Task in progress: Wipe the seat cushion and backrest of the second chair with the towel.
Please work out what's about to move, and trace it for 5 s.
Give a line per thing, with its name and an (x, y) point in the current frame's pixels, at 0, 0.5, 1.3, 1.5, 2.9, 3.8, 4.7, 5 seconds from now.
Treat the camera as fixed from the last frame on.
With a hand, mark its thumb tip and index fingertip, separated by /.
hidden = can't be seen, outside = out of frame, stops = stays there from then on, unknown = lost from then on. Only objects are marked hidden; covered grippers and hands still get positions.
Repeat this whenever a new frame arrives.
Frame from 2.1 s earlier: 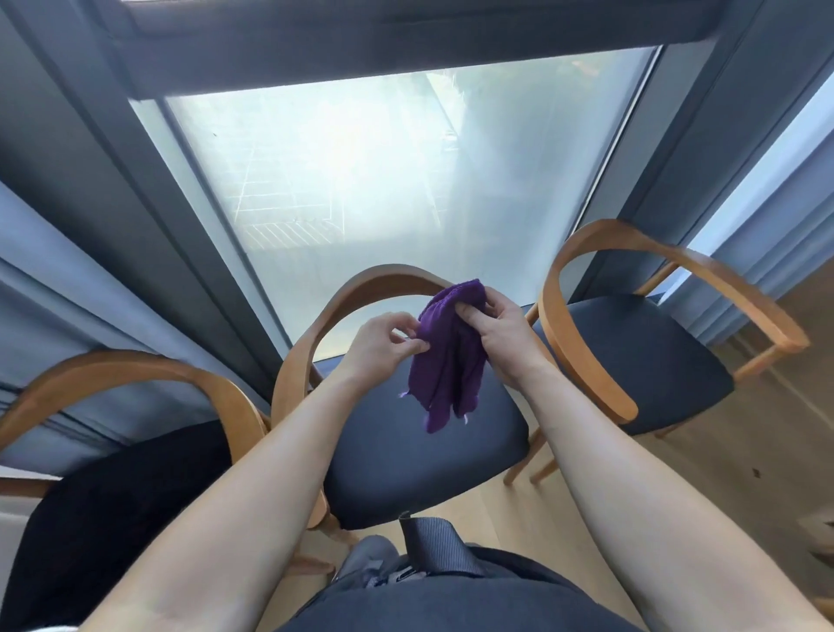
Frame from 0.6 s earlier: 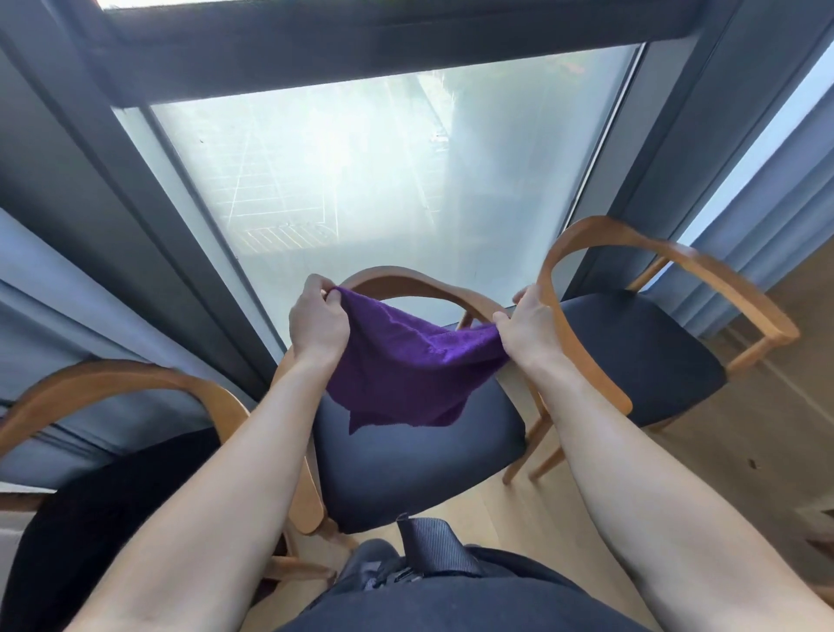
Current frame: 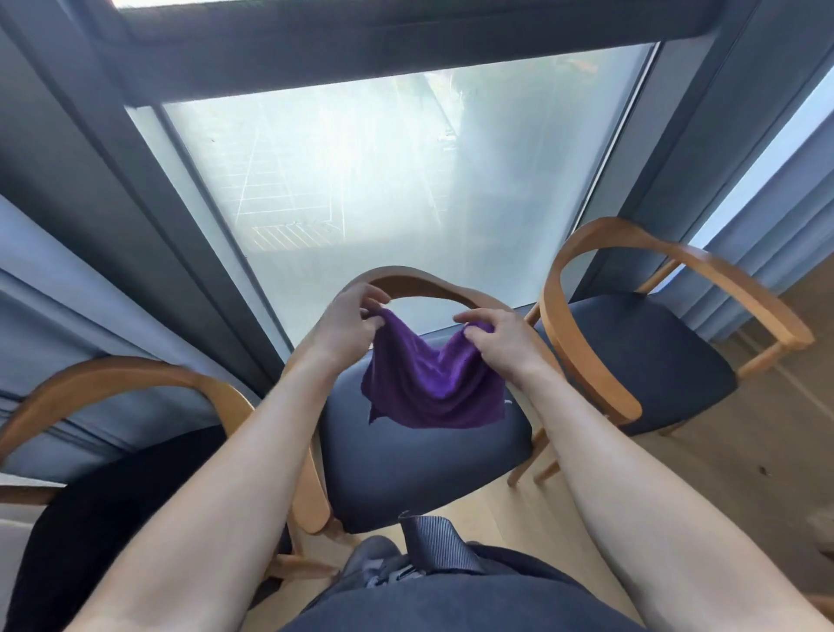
purple towel: (433, 381) (440, 387) (415, 352) (409, 353) (435, 398) (455, 370) (441, 350) (443, 345)
left hand: (379, 319)/(388, 303) (413, 296)/(414, 327) (314, 279)/(325, 283) (303, 289)/(305, 301) (413, 346)/(442, 350) (421, 353)/(432, 326) (406, 318)/(395, 313) (405, 299)/(396, 290)
right hand: (470, 327)/(456, 318) (430, 337)/(434, 334) (525, 318)/(506, 310) (508, 338)/(505, 327) (430, 343)/(439, 334) (476, 306)/(460, 301) (499, 307)/(484, 302) (484, 292)/(469, 292)

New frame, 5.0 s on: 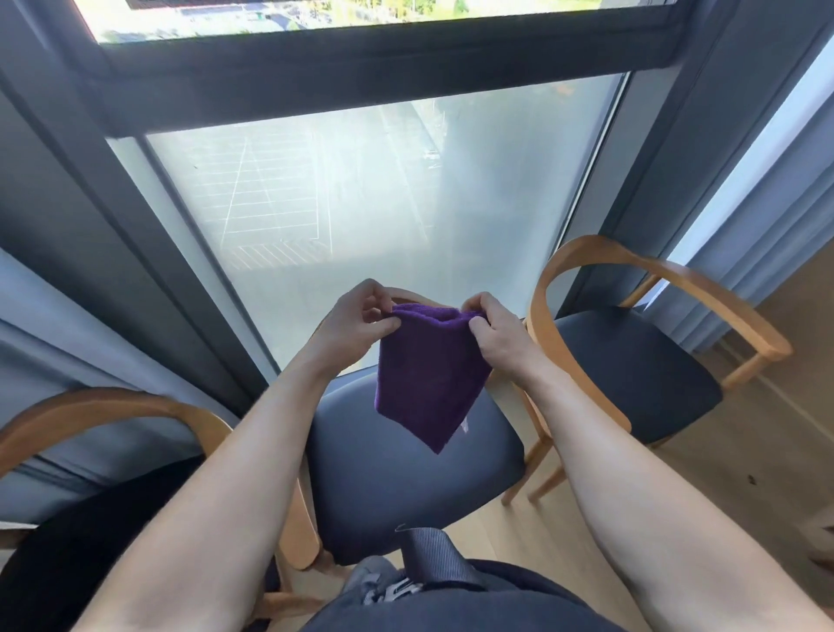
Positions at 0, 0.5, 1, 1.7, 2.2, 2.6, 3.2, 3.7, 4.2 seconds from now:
purple towel: (431, 371) (428, 366) (422, 356) (428, 369) (426, 348) (427, 341) (421, 345) (424, 368) (409, 382)
left hand: (392, 325)/(383, 316) (418, 362)/(430, 328) (420, 312)/(417, 287) (402, 327)/(398, 311) (408, 305)/(401, 266) (412, 307)/(408, 266) (399, 315)/(377, 284) (396, 350)/(386, 346) (358, 328)/(355, 347)
right hand: (471, 317)/(457, 317) (419, 306)/(421, 319) (460, 298)/(432, 328) (448, 311)/(452, 290) (443, 311)/(444, 293) (444, 317)/(421, 311) (441, 317)/(449, 290) (450, 354)/(456, 348) (432, 366)/(430, 346)

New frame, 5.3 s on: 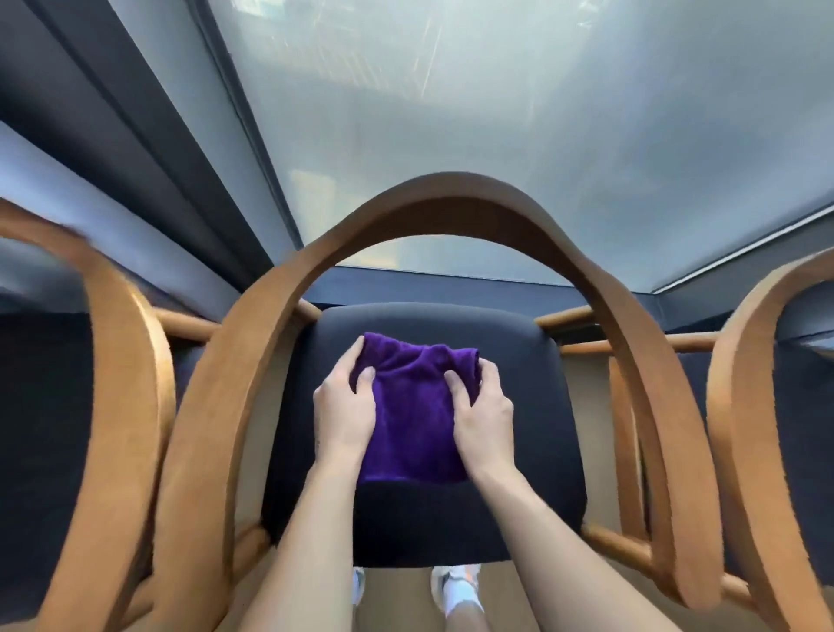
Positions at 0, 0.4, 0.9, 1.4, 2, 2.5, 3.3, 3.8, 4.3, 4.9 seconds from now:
purple towel: (414, 408) (415, 362) (414, 351) (411, 355) (386, 335) (392, 340) (403, 336) (400, 332) (385, 319) (406, 320)
left hand: (367, 365)/(359, 333) (401, 366)/(396, 338) (403, 371)/(398, 344) (386, 344)/(382, 321) (365, 301)/(359, 291) (367, 295)/(364, 301) (385, 296)/(380, 289) (350, 364)/(349, 333) (347, 366)/(336, 327) (351, 366)/(341, 341)
right hand: (454, 369)/(463, 364) (430, 363)/(434, 334) (416, 366)/(426, 339) (415, 359)/(423, 338) (374, 298)/(375, 289) (381, 295)/(385, 304) (397, 297)/(397, 285) (368, 334)/(380, 302) (336, 318)/(344, 299) (388, 292)/(392, 291)

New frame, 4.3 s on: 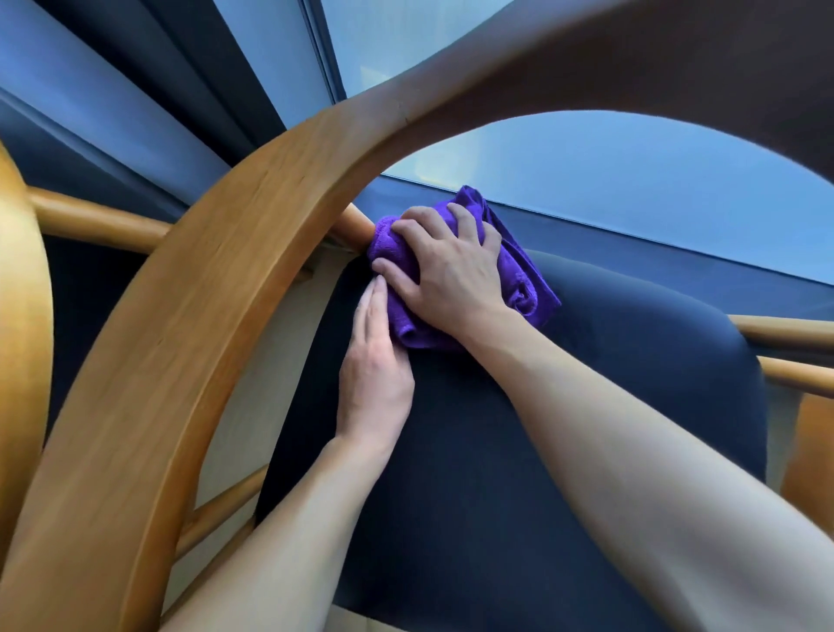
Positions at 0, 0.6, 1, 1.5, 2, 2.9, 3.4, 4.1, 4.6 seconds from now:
purple towel: (459, 275) (493, 281) (506, 285) (469, 281) (490, 275) (493, 312) (488, 350) (479, 325) (479, 317)
left hand: (385, 340)/(376, 275) (393, 340)/(383, 298) (412, 347)/(403, 294) (409, 346)/(399, 297) (411, 347)/(402, 292) (485, 248)/(457, 280) (434, 310)/(394, 325) (466, 313)/(460, 270) (457, 312)/(457, 289)
right hand: (378, 260)/(398, 230) (474, 229)/(479, 228) (474, 237)/(488, 228) (431, 247)/(441, 227) (444, 229)/(463, 222) (533, 261)/(544, 279) (547, 332)/(579, 328) (500, 318)/(516, 278) (490, 315)/(507, 292)

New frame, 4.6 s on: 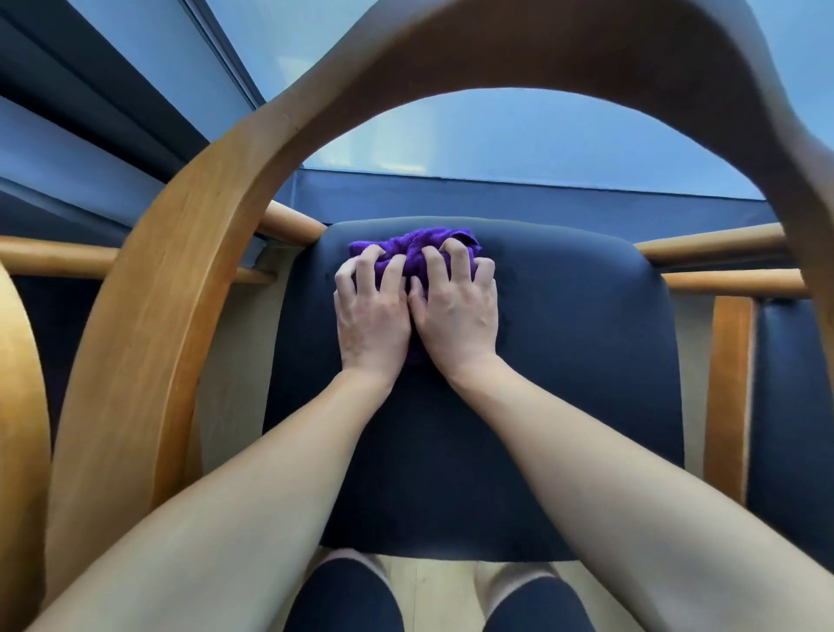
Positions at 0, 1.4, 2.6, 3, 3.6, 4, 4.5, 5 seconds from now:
purple towel: (416, 280) (421, 238) (589, 253) (584, 293) (636, 358) (650, 307) (649, 325) (636, 484)
left hand: (395, 279)/(392, 260) (403, 203)/(390, 215) (584, 236)/(572, 226) (581, 282)/(568, 272) (630, 347)/(622, 339) (645, 307)/(645, 286) (658, 315)/(645, 304) (636, 476)/(623, 467)
right hand: (423, 276)/(437, 254) (420, 197)/(430, 209) (604, 236)/(611, 217) (598, 284)/(601, 276) (659, 352)/(645, 341) (674, 302)/(677, 285) (669, 315)/(671, 307) (655, 491)/(653, 477)

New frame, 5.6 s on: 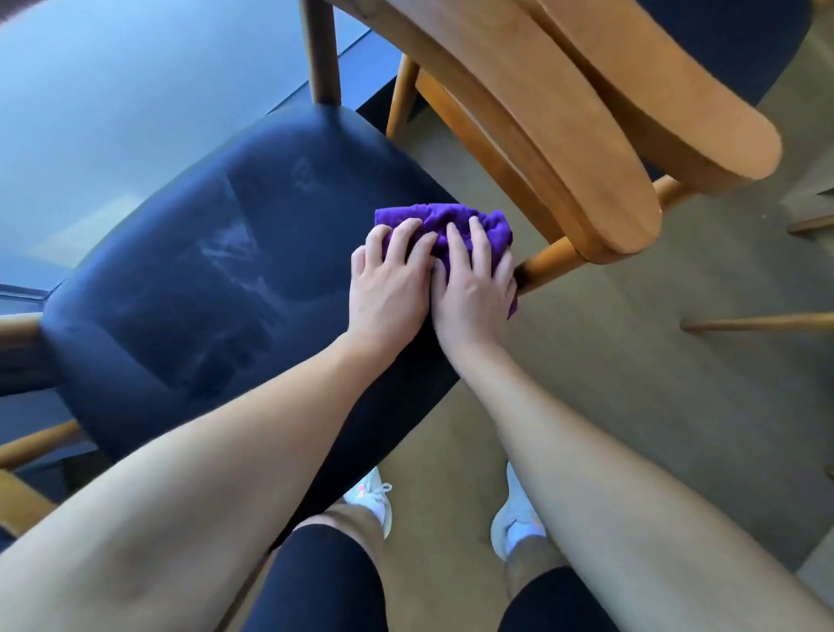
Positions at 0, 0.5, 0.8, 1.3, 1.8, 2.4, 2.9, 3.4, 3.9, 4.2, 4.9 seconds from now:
purple towel: (440, 254) (361, 269) (221, 275) (176, 267) (185, 246) (227, 284) (320, 397) (397, 412) (375, 331) (410, 373) (471, 318)
left hand: (427, 263)/(426, 237) (344, 271)/(341, 258) (199, 289)/(185, 265) (121, 243)/(151, 247) (150, 236)/(129, 210) (211, 290)/(210, 295) (302, 404)/(300, 400) (376, 418)/(372, 410) (353, 333)/(347, 334) (396, 389)/(387, 390) (464, 316)/(469, 290)
right hand: (444, 258)/(458, 231) (367, 262)/(378, 249) (205, 267)/(223, 251) (177, 233)/(169, 218) (189, 222)/(186, 193) (225, 266)/(239, 265) (320, 384)/(329, 383) (406, 395)/(399, 387) (379, 313)/(381, 305) (418, 368)/(414, 355) (486, 313)/(496, 288)

